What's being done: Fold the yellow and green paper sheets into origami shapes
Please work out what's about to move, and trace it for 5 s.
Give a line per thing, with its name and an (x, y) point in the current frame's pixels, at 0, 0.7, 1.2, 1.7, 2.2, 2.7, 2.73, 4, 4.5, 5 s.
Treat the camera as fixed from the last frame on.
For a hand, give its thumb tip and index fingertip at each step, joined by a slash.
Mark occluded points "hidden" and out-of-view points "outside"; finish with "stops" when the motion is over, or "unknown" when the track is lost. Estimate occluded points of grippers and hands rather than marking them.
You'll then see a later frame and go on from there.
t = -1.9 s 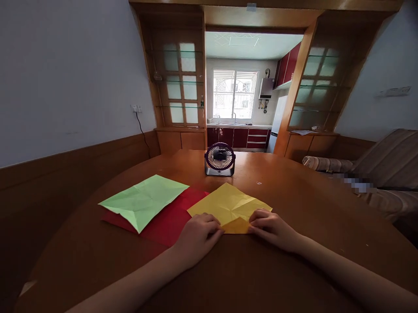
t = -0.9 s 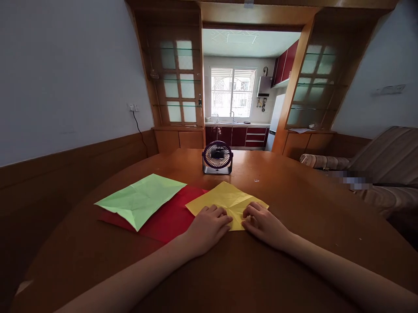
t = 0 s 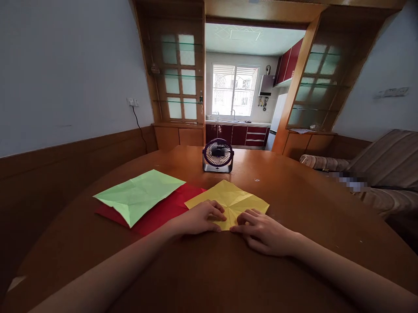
left hand: (223, 232)/(229, 224) (223, 229)/(223, 233) (221, 229)/(223, 232) (220, 229)/(223, 230) (222, 235)/(224, 230) (220, 232)/(222, 231) (220, 232)/(222, 231) (203, 201)/(206, 206) (217, 225)/(223, 224) (218, 227)/(221, 221)
right hand: (247, 238)/(229, 233) (238, 223)/(225, 219) (238, 224)/(225, 218) (240, 233)/(227, 229) (249, 235)/(240, 234) (261, 229)/(264, 236) (261, 229)/(265, 236) (252, 231)/(241, 223) (244, 241)/(236, 231) (253, 235)/(239, 226)

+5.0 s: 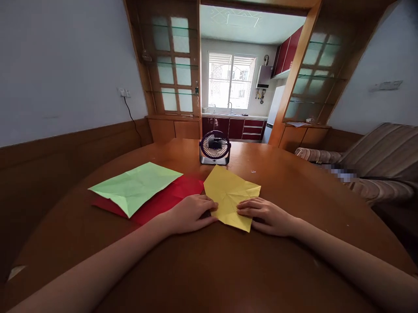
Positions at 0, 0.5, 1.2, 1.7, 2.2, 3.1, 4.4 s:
left hand: (216, 216)/(219, 211) (214, 217)/(221, 210) (220, 217)/(222, 208) (220, 223)/(226, 210) (220, 222)/(230, 211) (227, 219)/(230, 208) (225, 222)/(232, 211)
right hand: (250, 223)/(236, 215) (246, 211)/(244, 216) (238, 205)/(231, 198) (239, 206)/(232, 207) (241, 207)/(231, 206) (241, 221)/(230, 221) (260, 209)/(257, 212)

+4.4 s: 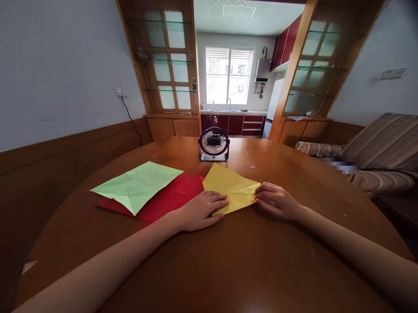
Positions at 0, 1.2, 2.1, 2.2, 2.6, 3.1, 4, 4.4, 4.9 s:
left hand: (224, 216)/(231, 205) (213, 207)/(216, 212) (210, 197)/(210, 186) (210, 197)/(210, 185) (210, 198)/(210, 192) (219, 198)/(221, 191) (230, 197)/(228, 185) (228, 198)/(227, 186) (210, 199)/(211, 186)
right hand: (258, 202)/(255, 205) (254, 205)/(246, 205) (244, 194)/(238, 182) (244, 195)/(238, 181) (244, 196)/(237, 193) (242, 196)/(237, 197) (244, 203)/(232, 201) (245, 209)/(231, 205) (245, 210)/(228, 204)

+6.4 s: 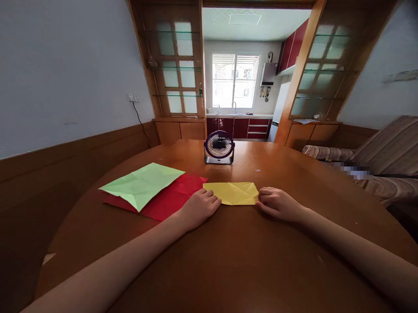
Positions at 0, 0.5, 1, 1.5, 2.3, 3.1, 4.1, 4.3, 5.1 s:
yellow paper sheet: (232, 193) (225, 192) (220, 200) (222, 199) (219, 196) stops
left hand: (215, 203)/(218, 203) (208, 188)/(211, 191) (199, 196)/(203, 202) (220, 212)/(227, 199) (225, 210)/(224, 216) (223, 209)/(232, 205) (226, 208)/(230, 209) (228, 206)/(231, 204) (227, 207)/(233, 199)
right hand: (257, 204)/(263, 211) (247, 220)/(237, 201) (245, 217)/(233, 215) (246, 222)/(232, 219) (243, 203)/(243, 209) (241, 201)/(235, 198) (240, 201)/(232, 198) (239, 201)/(231, 197) (240, 210)/(230, 209)

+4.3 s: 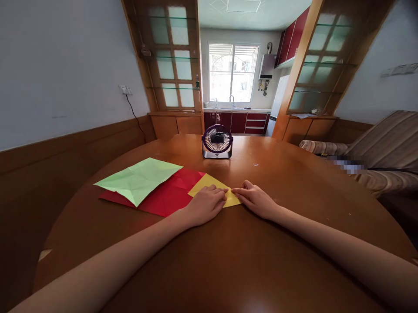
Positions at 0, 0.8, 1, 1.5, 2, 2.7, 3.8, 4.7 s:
yellow paper sheet: (217, 187) (217, 187) (217, 187) (218, 187) (219, 189) (225, 189) (234, 198) (224, 198)
left hand: (226, 199)/(229, 198) (225, 201)/(231, 193) (225, 202)/(230, 192) (220, 206)/(229, 197) (221, 207)/(226, 201) (221, 203)/(222, 205) (231, 213)/(231, 207) (217, 205)/(217, 205)
right hand: (237, 195)/(229, 191) (238, 204)/(229, 202) (237, 209)/(227, 207) (235, 215)/(222, 210) (251, 206)/(249, 210) (250, 203)/(245, 205) (250, 202)/(244, 205) (229, 191)/(224, 190)

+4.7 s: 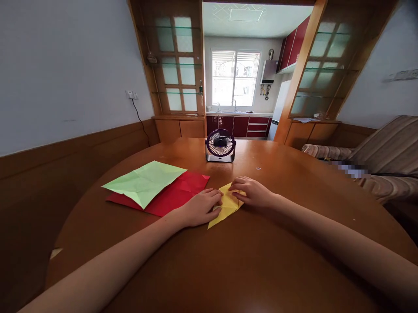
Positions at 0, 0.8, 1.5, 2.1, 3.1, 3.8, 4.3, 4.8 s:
yellow paper sheet: (228, 202) (227, 204) (230, 200) (233, 197) (232, 199) (234, 199) (235, 195) (235, 193)
left hand: (221, 208)/(221, 208) (223, 207)/(220, 209) (223, 207)/(219, 209) (225, 206)/(222, 206) (224, 208)/(226, 204) (223, 208)/(225, 204) (228, 198)/(225, 198) (227, 197)/(226, 199)
right hand: (233, 194)/(228, 193) (227, 202)/(220, 188) (236, 192)/(232, 180) (245, 177)/(239, 170) (235, 193)/(233, 187) (238, 194)/(238, 187) (239, 187)/(235, 178) (238, 187)/(240, 184)

